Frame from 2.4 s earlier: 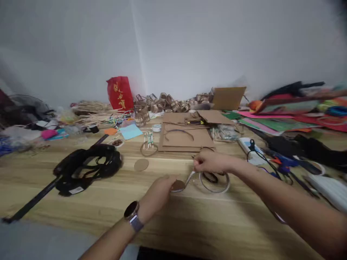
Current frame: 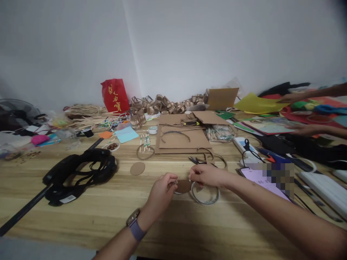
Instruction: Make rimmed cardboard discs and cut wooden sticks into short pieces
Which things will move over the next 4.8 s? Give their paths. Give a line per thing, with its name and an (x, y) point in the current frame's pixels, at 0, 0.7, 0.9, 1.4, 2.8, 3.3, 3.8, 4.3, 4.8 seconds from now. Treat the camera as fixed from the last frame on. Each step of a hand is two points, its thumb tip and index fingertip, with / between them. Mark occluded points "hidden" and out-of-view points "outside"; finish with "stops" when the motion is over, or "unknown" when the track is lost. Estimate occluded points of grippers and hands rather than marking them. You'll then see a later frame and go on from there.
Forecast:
round cardboard disc: (183, 186) (168, 179) (166, 180) (162, 182) (162, 182) (162, 182) (161, 182) (182, 184) (183, 189)
thin roll of white tape: (205, 191) (223, 200) (225, 204) (234, 204) (224, 209) (227, 205) (228, 199) stops
narrow cardboard strip with white tape: (182, 193) (182, 192) (186, 195) (201, 198) (189, 203) (178, 200) (174, 201) (174, 198) (172, 195)
left hand: (174, 186)/(178, 180) (161, 182)/(162, 173) (164, 179)/(168, 173) (196, 194)/(199, 205) (184, 203)/(199, 199) (161, 201)/(171, 196) (156, 199)/(154, 200) (154, 189)/(154, 187) (160, 185)/(160, 177)
right hand: (189, 179)/(195, 183) (205, 190)/(210, 193) (207, 195)/(211, 198) (214, 198)/(217, 203) (209, 200)/(210, 203) (208, 195)/(209, 195) (167, 184)/(173, 176) (184, 182)/(182, 182) (187, 189)/(184, 191)

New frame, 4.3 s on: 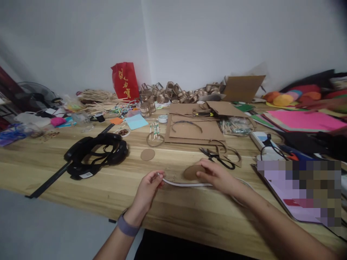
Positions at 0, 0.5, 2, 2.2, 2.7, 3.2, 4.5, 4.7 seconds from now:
round cardboard disc: (193, 173) (194, 178) hidden hidden hidden hidden (184, 156) (184, 156)
thin roll of white tape: (242, 193) (242, 193) hidden hidden hidden hidden (201, 178) (202, 178)
narrow cardboard strip with white tape: (185, 185) (182, 182) (210, 185) (212, 186) (213, 178) (198, 173) (157, 175) (158, 175)
left hand: (165, 175)/(164, 173) (171, 171)/(171, 164) (207, 176)/(208, 181) (208, 176)/(209, 182) (211, 179)/(210, 184) (186, 161)/(188, 149) (191, 163)/(192, 168) (192, 164)/(192, 170)
right hand: (196, 171)/(193, 171) (198, 178)/(195, 180) (217, 189)/(212, 182) (228, 189)/(224, 188) (219, 178)/(216, 178) (218, 173)/(214, 172) (219, 163)/(218, 164) (223, 168)/(218, 165)

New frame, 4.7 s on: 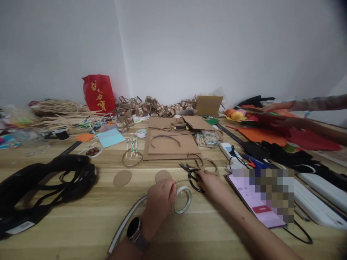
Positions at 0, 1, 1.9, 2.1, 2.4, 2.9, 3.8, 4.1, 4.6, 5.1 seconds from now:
thin roll of white tape: (182, 200) (180, 197) (182, 198) (182, 198) (181, 198) (178, 192) (176, 198) (177, 197) (185, 189) (187, 189)
narrow cardboard strip with white tape: (134, 206) (137, 200) (140, 201) (140, 200) (140, 200) (137, 198) (135, 199) (135, 199) (137, 199) (140, 210)
large black scissors: (192, 174) (191, 213) (188, 208) (189, 207) (191, 205) (193, 202) (213, 181) stops
left hand: (172, 185)/(173, 191) (174, 184)/(175, 182) (176, 194)/(180, 184) (177, 194)/(180, 185) (176, 193)/(180, 186) (171, 183)/(173, 179) (164, 187)/(167, 189) (165, 185)/(168, 189) (168, 186)/(172, 183) (176, 184)/(178, 193)
right hand: (201, 183)/(197, 180) (197, 211)/(183, 220) (188, 211)/(179, 207) unknown

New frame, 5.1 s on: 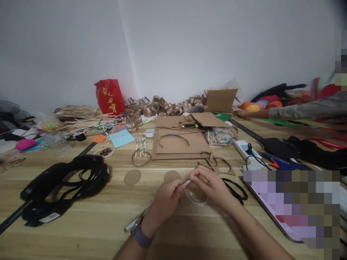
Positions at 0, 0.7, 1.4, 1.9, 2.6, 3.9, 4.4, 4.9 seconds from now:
narrow cardboard strip with white tape: (147, 210) (191, 149) (167, 164) (168, 176) (170, 166) (156, 158) stops
large black scissors: (228, 186) (228, 186) (228, 186) (228, 186) (219, 185) (186, 194) stops
left hand: (184, 185)/(186, 195) (151, 163)/(148, 161) (175, 177)/(172, 166) (171, 174)/(168, 165) (180, 182)/(172, 165) (177, 177)/(158, 158) unknown
right hand: (190, 176)/(191, 183) (218, 156)/(219, 161) (179, 194)/(183, 198) (178, 210)/(182, 212) (229, 193)/(224, 186) (182, 204)/(181, 196) (185, 197)/(182, 198) (185, 196)/(183, 201)

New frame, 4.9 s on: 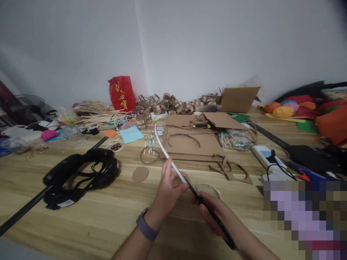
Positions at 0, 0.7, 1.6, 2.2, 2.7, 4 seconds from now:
narrow cardboard strip with white tape: (168, 157) (169, 159) (174, 161) (177, 161) (176, 163) (181, 167)
left hand: (190, 184)/(171, 156) (189, 184)/(171, 157) (194, 190)/(176, 159) (183, 174)/(185, 186) (189, 181)/(187, 192) (192, 183)/(188, 196)
right hand: (196, 201)/(193, 206) (193, 205)/(194, 208) (195, 203)/(197, 212) (195, 204)/(196, 208) stops

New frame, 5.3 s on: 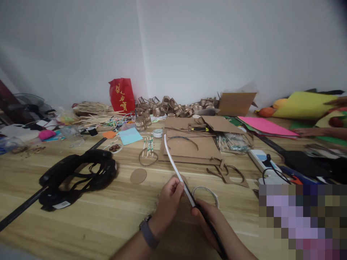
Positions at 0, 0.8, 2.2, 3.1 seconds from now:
right hand: (189, 208)/(191, 215) (190, 206)/(190, 212) (188, 208)/(193, 217) (195, 214)/(189, 212)

